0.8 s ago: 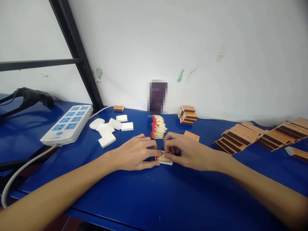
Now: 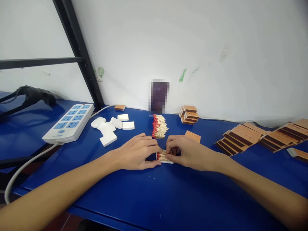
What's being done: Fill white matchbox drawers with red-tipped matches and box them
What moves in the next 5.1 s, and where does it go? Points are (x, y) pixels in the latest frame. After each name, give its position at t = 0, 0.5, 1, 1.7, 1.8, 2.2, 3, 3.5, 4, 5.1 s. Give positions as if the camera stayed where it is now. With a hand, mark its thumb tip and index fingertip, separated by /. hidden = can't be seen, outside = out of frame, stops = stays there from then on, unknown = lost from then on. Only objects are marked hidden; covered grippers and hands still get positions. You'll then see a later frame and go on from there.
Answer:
left hand: (161, 164)/(160, 154) (161, 161)/(162, 147) (151, 142)/(158, 136) (152, 142)/(157, 136) (151, 142)/(157, 136) (151, 142)/(157, 139) (153, 144)/(159, 144) (152, 142)/(156, 140) (152, 142)/(157, 141) (153, 144)/(159, 143)
right hand: (167, 156)/(172, 160) (165, 145)/(167, 148) (167, 139)/(161, 138) (164, 138)/(164, 142) (165, 139)/(165, 142) (165, 140)/(164, 142) (166, 140)/(165, 144) (165, 140)/(164, 144) (167, 137)/(168, 142) (166, 142)/(165, 145)

